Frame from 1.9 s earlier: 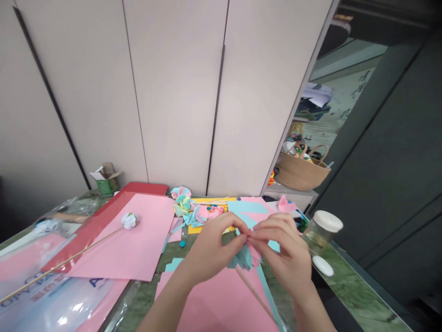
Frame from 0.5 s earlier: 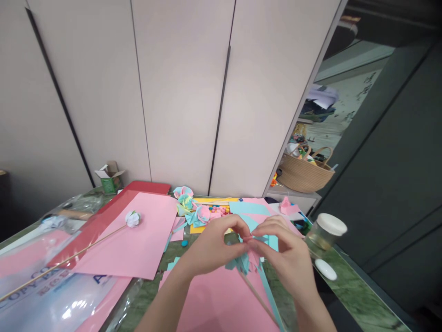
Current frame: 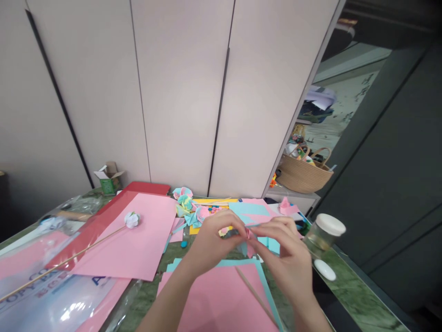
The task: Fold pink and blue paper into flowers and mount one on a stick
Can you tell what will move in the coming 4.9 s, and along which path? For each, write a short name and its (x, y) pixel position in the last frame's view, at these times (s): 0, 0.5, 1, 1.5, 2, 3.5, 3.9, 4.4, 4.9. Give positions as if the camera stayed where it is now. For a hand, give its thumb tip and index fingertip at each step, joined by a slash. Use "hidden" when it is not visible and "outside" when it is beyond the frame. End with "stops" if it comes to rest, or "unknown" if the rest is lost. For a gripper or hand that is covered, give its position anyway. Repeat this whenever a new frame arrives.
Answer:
pink and blue folded paper flower: (247, 243) (248, 241) (247, 241) (246, 240) (245, 237) (251, 234) (252, 232) (253, 230) (253, 234)
left hand: (246, 236)/(245, 242) (246, 236)/(248, 244) (245, 237)/(246, 240) (248, 231)/(254, 229) (248, 228)/(254, 226) (251, 235)/(253, 248) (251, 240)/(257, 252) stops
right hand: (252, 239)/(251, 233) (255, 239)/(251, 235) (255, 238)/(252, 233) (258, 234)/(255, 231) (258, 233)/(253, 230) (266, 236)/(261, 240) (267, 239)/(261, 242) (268, 237)/(265, 247) (266, 241)/(263, 244)

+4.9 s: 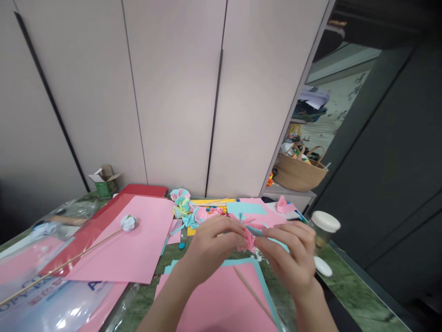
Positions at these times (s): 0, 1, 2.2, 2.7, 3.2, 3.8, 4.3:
left hand: (244, 240)/(250, 251) (244, 248)/(250, 258) (237, 235)/(246, 244) (238, 235)/(246, 245) (244, 236)/(246, 244) (240, 232)/(246, 241) (248, 244)/(251, 213)
right hand: (259, 239)/(257, 242) (259, 241)/(258, 247) (257, 237)/(252, 237) (258, 240)/(255, 242) (254, 239)/(255, 242) (255, 238)/(255, 244) (263, 223)/(261, 227)

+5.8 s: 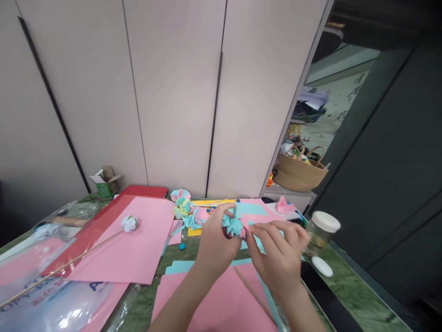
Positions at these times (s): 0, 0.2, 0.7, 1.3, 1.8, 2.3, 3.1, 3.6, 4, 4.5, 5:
pink and blue folded paper flower: (235, 225) (233, 225) (231, 224) (232, 224) (219, 212) (233, 218) (235, 228) stops
left hand: (231, 234)/(236, 209) (230, 235)/(235, 210) (227, 233)/(233, 207) (234, 231)/(233, 207) (219, 218)/(213, 197) (234, 225)/(224, 202) (242, 235)/(229, 210) (243, 234)/(228, 210) (238, 229)/(223, 206) (240, 230)/(222, 208) (240, 233)/(228, 211)
right hand: (250, 230)/(251, 234) (249, 231)/(249, 234) (246, 230)/(244, 231) (256, 235)/(241, 221) (245, 251)/(228, 234) (252, 224)/(253, 216) (260, 227)/(258, 223) (257, 233)/(259, 224) (257, 232)/(256, 221) (254, 229)/(254, 220) (258, 231)/(257, 225)

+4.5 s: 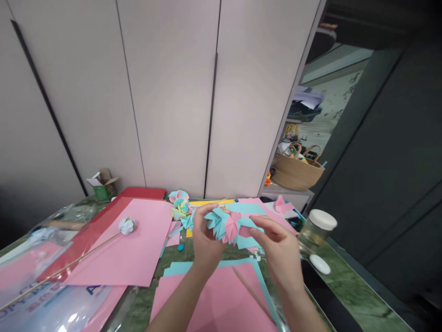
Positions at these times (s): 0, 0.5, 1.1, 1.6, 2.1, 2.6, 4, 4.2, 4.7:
pink and blue folded paper flower: (229, 226) (229, 227) (232, 227) (244, 229) (242, 238) (242, 236) (242, 233) (237, 234) (240, 237)
left hand: (235, 229)/(217, 208) (235, 233)/(222, 211) (239, 231)/(221, 210) (254, 265)/(232, 211) (251, 248)/(246, 227) (250, 244)/(248, 229) (246, 236)/(244, 229) (242, 238)/(237, 240) (232, 237)/(237, 248)
right hand: (248, 228)/(249, 219) (253, 231)/(251, 224) (257, 232)/(252, 227) (261, 231)/(263, 223) (255, 237)/(250, 229) (258, 237)/(257, 230) (254, 231)/(259, 233) (249, 235)/(254, 241) (252, 239)/(250, 250)

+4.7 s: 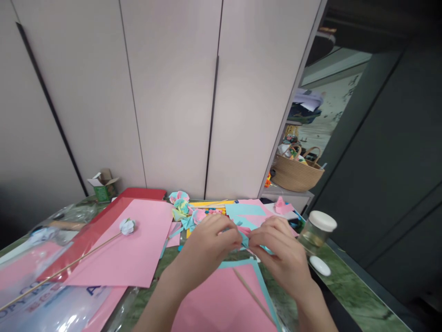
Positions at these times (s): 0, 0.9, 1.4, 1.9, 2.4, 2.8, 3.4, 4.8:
pink and blue folded paper flower: (241, 237) (237, 259) (239, 248) (241, 220) (245, 227) (246, 227) (247, 231) (241, 246)
left hand: (234, 237)/(239, 248) (237, 254)/(240, 250) (237, 240)/(237, 243) (237, 231)/(241, 241) (243, 241)/(244, 246) (247, 239)/(248, 236) (245, 237)/(248, 237) (241, 246)/(239, 253)
right hand: (253, 240)/(252, 250) (247, 248)/(248, 255) (246, 242)/(248, 246) (258, 240)/(247, 237) (262, 248)/(253, 247) (263, 249)/(253, 247) (264, 247)/(253, 246) (256, 247)/(246, 250)

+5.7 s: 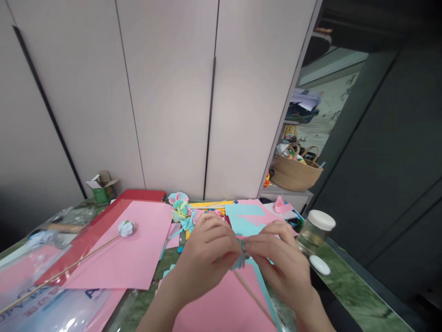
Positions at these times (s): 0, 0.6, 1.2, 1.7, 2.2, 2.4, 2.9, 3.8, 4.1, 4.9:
pink and blue folded paper flower: (239, 252) (238, 250) (245, 238) (249, 243) (249, 243) (244, 240) (242, 234) stops
left hand: (237, 242)/(239, 260) (231, 240)/(236, 253) (237, 258)/(247, 257) (244, 281)/(253, 275) (243, 270)/(252, 268) (242, 247)/(246, 228) (237, 244)/(237, 210) (230, 242)/(237, 216) (227, 243)/(237, 218) (234, 240)/(237, 217)
right hand: (256, 246)/(245, 250) (254, 241)/(244, 247) (263, 260)/(253, 263) unknown

